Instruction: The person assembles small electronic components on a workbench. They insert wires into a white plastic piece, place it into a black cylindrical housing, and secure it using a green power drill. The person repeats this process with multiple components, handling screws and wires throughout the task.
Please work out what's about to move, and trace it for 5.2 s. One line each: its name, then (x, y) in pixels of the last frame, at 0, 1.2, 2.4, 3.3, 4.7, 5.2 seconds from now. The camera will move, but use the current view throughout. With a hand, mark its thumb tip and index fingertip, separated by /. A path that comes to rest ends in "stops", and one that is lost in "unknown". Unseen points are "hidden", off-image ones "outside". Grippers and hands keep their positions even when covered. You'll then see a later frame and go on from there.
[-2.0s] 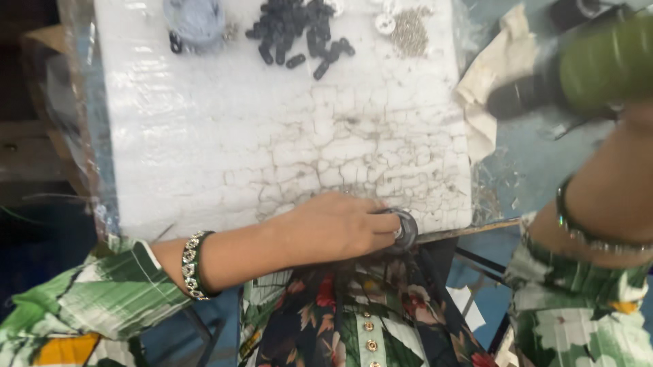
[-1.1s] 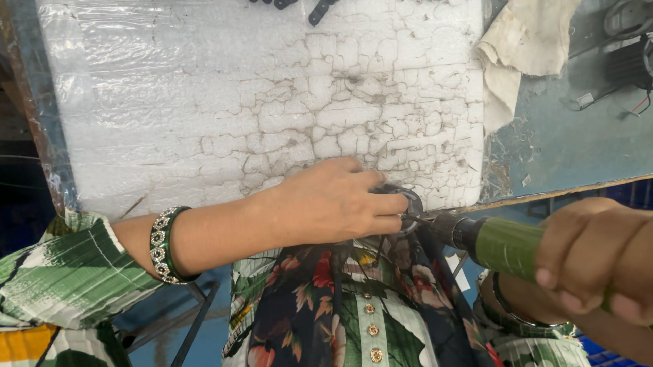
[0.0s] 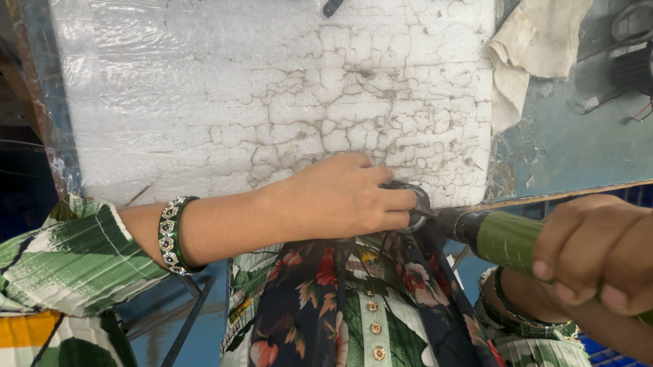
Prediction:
green power drill: (529, 245) (509, 238) (613, 219) outside (635, 90) (600, 130)
black cylindrical finned housing with wire: (408, 206) (404, 202) (389, 195) stops
left hand: (381, 219)/(393, 216) (377, 215)/(390, 213) (404, 111)/(405, 85) (410, 96)/(412, 90) (415, 135)/(406, 111) (362, 228)/(399, 126)
right hand: (637, 318)/(621, 309) (578, 285)/(598, 290) outside outside outside outside

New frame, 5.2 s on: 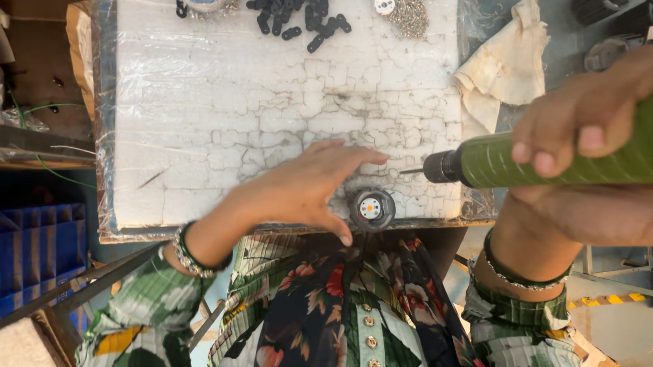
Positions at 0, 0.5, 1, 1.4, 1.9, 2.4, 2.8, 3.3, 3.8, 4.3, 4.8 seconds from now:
green power drill: (546, 155) (528, 201) (515, 197) (510, 177) (543, 188) (533, 209) (505, 213) (503, 210) (502, 197) (537, 96) hidden
black cylindrical finned housing with wire: (371, 209) (367, 203) (365, 205) (367, 204) (369, 209) (368, 205) (368, 206) (365, 206) (365, 209) (370, 214) (355, 169)
left hand: (353, 246)/(386, 155) (363, 236)/(379, 182) (362, 236)/(378, 182) (365, 233)/(380, 180) (366, 237)/(377, 182) (367, 232)/(378, 183) (369, 232)/(379, 182) (366, 229)/(377, 183) (365, 233)/(376, 187) (363, 239)/(390, 192) (357, 189)/(362, 135)
right hand: outside/(608, 111) outside/(537, 191) outside/(540, 160) outside/(490, 149) (611, 272)/(456, 163) outside/(538, 176) (642, 290)/(538, 164) (640, 273)/(500, 184) (634, 262)/(497, 176) (596, 79)/(553, 37) outside

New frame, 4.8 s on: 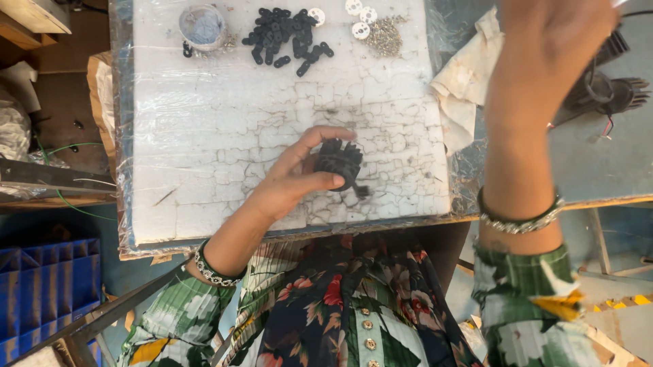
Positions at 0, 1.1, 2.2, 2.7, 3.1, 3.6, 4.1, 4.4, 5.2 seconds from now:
black cylindrical finned housing with wire: (338, 164) (341, 161) (345, 160) (347, 160) (352, 162) (354, 163) (346, 162) (345, 159) (337, 162)
left hand: (341, 182)/(342, 135) (337, 115)/(330, 113) (342, 148)/(335, 124) (345, 156)/(329, 141) (347, 161)/(334, 148) (346, 167)/(333, 155) (341, 153)/(330, 132) (341, 152)/(329, 112) (284, 86)/(274, 71)
right hand: (475, 7)/outside (338, 188)/(341, 128) (336, 185)/(358, 131) (339, 186)/(362, 129) (341, 187)/(363, 130) (338, 187)/(358, 133) (337, 186)/(351, 137) (336, 185)/(339, 131) (329, 189)/(330, 139)

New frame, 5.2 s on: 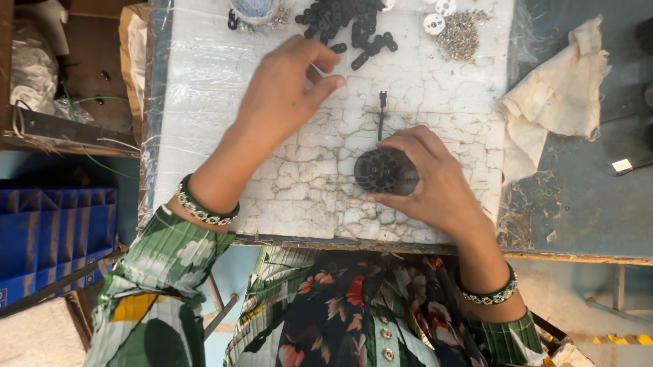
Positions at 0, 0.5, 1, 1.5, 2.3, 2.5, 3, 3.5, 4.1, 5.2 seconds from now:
black cylindrical finned housing with wire: (385, 171) (388, 170) (394, 171) (398, 173) (390, 171) (386, 169) (382, 164) stops
small black oval plastic clip: (359, 61) (374, 68) hidden hidden hidden hidden hidden hidden hidden hidden
left hand: (341, 79)/(331, 60) (367, 74)/(363, 65) (368, 169)/(377, 161) (369, 182)/(381, 173) (373, 197)/(387, 172) (371, 194)/(386, 169) (370, 192)/(377, 169) (369, 195)/(374, 170) (373, 193)/(379, 167) (372, 192)/(382, 166)
right hand: (371, 199)/(382, 146) (371, 198)/(387, 144) (375, 199)/(390, 143) (374, 198)/(391, 142) (380, 198)/(402, 159) (382, 198)/(399, 169) (469, 76)/(466, 64) (475, 56)/(479, 48) outside outside

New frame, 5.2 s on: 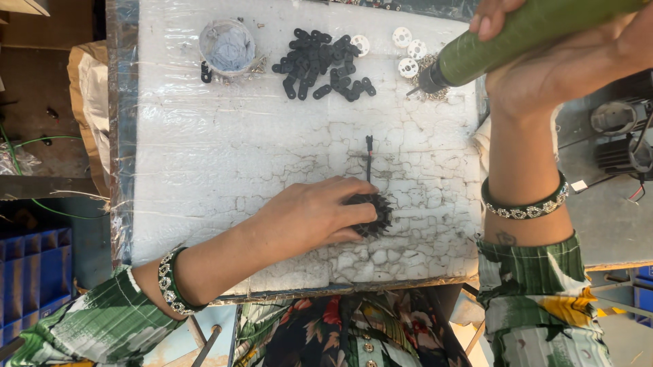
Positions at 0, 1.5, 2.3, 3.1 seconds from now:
green power drill: (525, 31) (512, 235) (500, 226) (488, 218)
right hand: outside/(520, 23) (564, 281)/(607, 259) (549, 256)/(587, 237) (543, 253)/(568, 227)

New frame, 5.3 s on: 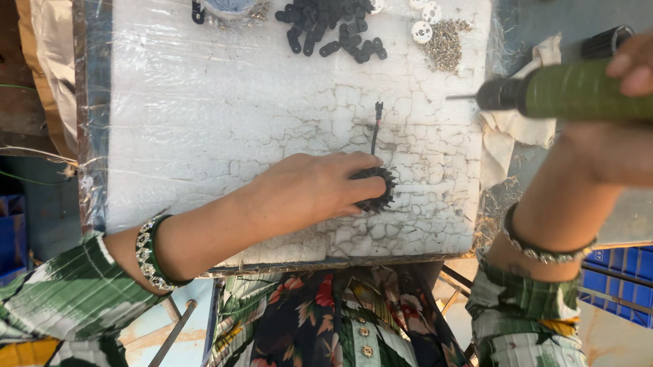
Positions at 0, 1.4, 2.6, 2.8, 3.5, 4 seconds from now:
green power drill: (571, 92) (524, 171) (519, 181) (516, 195) (510, 198) (477, 190)
left hand: (358, 214)/(371, 188) (374, 183)/(375, 158) (375, 197)/(377, 163) (370, 226)/(384, 159) (368, 213)/(379, 161) (359, 211)/(378, 156)
right hand: outside/(652, 86) outside/(594, 175) (632, 228)/(611, 215) (606, 244)/(600, 230) (571, 230)/(591, 229) (598, 272)/(542, 209)

